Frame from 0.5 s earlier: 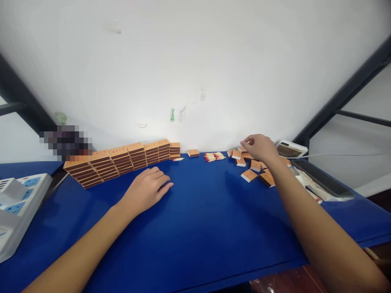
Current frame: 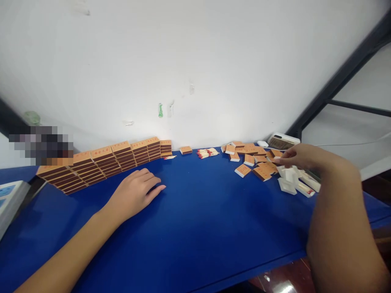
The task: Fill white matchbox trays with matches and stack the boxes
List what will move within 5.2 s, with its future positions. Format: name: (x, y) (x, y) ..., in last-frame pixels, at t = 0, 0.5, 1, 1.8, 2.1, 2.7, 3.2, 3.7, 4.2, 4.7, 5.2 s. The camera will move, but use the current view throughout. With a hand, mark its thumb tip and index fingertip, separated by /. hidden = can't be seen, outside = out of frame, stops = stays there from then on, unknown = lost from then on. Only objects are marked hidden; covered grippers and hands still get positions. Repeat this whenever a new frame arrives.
white matchbox tray: hidden (273, 170) (165, 189) (164, 188) (165, 188) (165, 187) (163, 183) (165, 183) (165, 182) (165, 182) (168, 185)
white matchbox tray: hidden hidden (215, 154) (215, 165) stops
white matchbox tray: (291, 176) (274, 171) (254, 165) stops
red-tipped match: hidden hidden hidden (169, 167) (169, 167) (169, 168) (164, 184) hidden hidden hidden hidden
red-tipped match: hidden hidden hidden hidden hidden hidden hidden hidden (170, 161) (170, 162) (168, 184)
left hand: (164, 186)/(161, 184) (166, 188)/(163, 185) (170, 198)/(165, 181) (164, 194)/(161, 187) (164, 196)/(161, 188) (163, 196)/(161, 187) (161, 190)/(158, 184) (162, 189)/(159, 182) (163, 190)/(160, 183) (162, 189)/(159, 183) (166, 192)/(161, 186)
right hand: (274, 161)/(282, 164) (270, 170)/(279, 175) (173, 191)/(176, 193) (177, 163)/(177, 166) (173, 164)/(173, 164) (171, 165)/(172, 168) (168, 182)/(169, 184) (172, 180)/(172, 182) (174, 162)/(176, 161) (175, 161)/(175, 163) (174, 181)/(175, 182)

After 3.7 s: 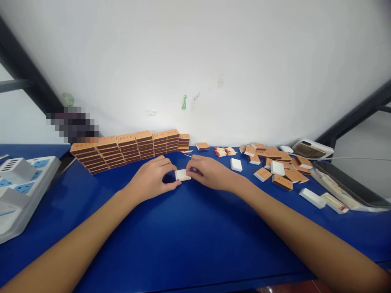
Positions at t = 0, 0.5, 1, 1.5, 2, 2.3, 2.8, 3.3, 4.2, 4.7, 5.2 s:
red-tipped match: hidden (187, 155) (186, 156) (185, 177) (185, 181) (187, 181) hidden hidden hidden hidden hidden
right hand: (189, 173)/(189, 176) (191, 156)/(193, 155) (191, 155)/(192, 157) (191, 174)/(193, 176) (189, 178)/(190, 177) (188, 178)/(188, 179) (187, 182)/(189, 182) (189, 181)/(185, 186) (192, 154)/(191, 157) stops

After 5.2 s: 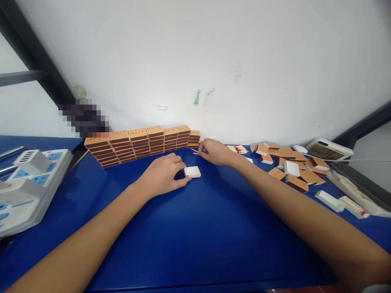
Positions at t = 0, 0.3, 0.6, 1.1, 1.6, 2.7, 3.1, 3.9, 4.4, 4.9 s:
white matchbox tray: (192, 172) (192, 171) (189, 170) (191, 170) (193, 170) (202, 178) (206, 178) (210, 178) (208, 177) (206, 175)
red-tipped match: (196, 153) (194, 157) (190, 170) hidden hidden hidden hidden hidden hidden hidden
red-tipped match: (195, 150) (195, 150) (195, 150) (195, 150) (229, 149) hidden hidden hidden hidden hidden
red-tipped match: hidden hidden hidden hidden hidden hidden hidden (234, 155) (227, 157) (224, 158)
left hand: (190, 177)/(186, 172) (189, 175)/(185, 170) (186, 175)/(183, 170) (188, 174)/(185, 168) (189, 176)/(187, 170) (198, 183)/(197, 174) (201, 182)/(202, 174) (202, 183)/(205, 174) (201, 182)/(204, 173) (200, 180)/(201, 173)
right hand: (202, 152)/(201, 155) (199, 156)/(200, 159) (194, 167)/(194, 169) (198, 150)/(199, 152) (231, 149)/(232, 153) (238, 153)/(236, 155) (237, 153)/(237, 156) (240, 155)/(242, 159) (234, 156)/(236, 160) (229, 157)/(231, 161)

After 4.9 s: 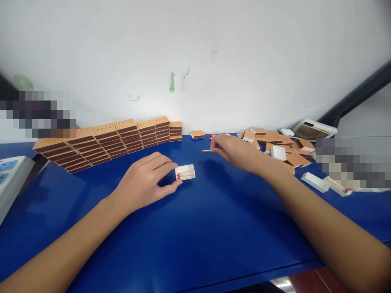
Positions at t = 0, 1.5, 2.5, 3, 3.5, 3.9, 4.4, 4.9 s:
red-tipped match: hidden (217, 143) (211, 147) (184, 175) hidden hidden hidden hidden
red-tipped match: hidden hidden hidden hidden hidden (215, 143) (210, 146) (182, 175)
right hand: (212, 148)/(215, 153) (220, 143)/(221, 145) (214, 145)/(216, 148) (185, 170)/(188, 174) (217, 143)/(217, 145) (219, 143)/(220, 145) (212, 145)/(213, 148) (184, 172)/(186, 175)

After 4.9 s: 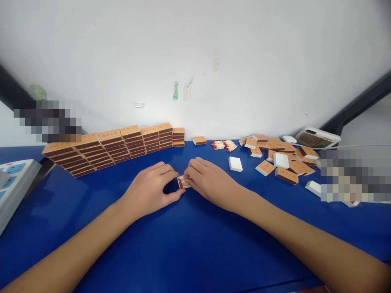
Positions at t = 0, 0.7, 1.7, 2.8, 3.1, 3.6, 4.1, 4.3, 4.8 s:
red-tipped match: hidden (218, 148) (217, 151) (187, 180) (187, 180) (187, 180) hidden hidden hidden
red-tipped match: hidden hidden hidden hidden (217, 149) (215, 152) (185, 179) (185, 180) hidden
right hand: (187, 178)/(188, 181) (222, 147)/(221, 151) (219, 149)/(221, 152) (222, 147)/(220, 151) (221, 147)/(218, 150) (217, 149)/(221, 152) (188, 176)/(190, 181) (187, 176)/(189, 182) (193, 176)/(194, 179)

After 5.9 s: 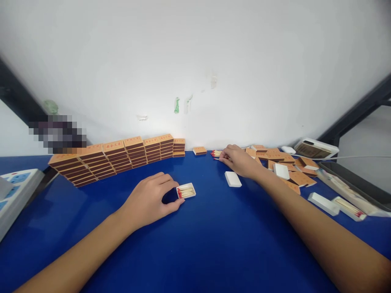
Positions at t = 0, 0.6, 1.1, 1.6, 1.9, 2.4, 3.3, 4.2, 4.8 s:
white matchbox tray: (233, 179) (233, 179) (232, 185) (191, 164) (186, 161) stops
red-tipped match: (217, 159) (184, 189) hidden hidden hidden hidden hidden hidden hidden
red-tipped match: hidden hidden hidden hidden (217, 158) (217, 160) (218, 163) (215, 167) (201, 172)
right hand: (221, 157)/(224, 162) (188, 188)/(190, 191) (220, 174)/(232, 174) (213, 158)/(212, 157) (223, 156)/(221, 158) (222, 159)/(224, 163) (223, 161)/(226, 165) (221, 165)/(223, 169) (208, 175)/(209, 177)

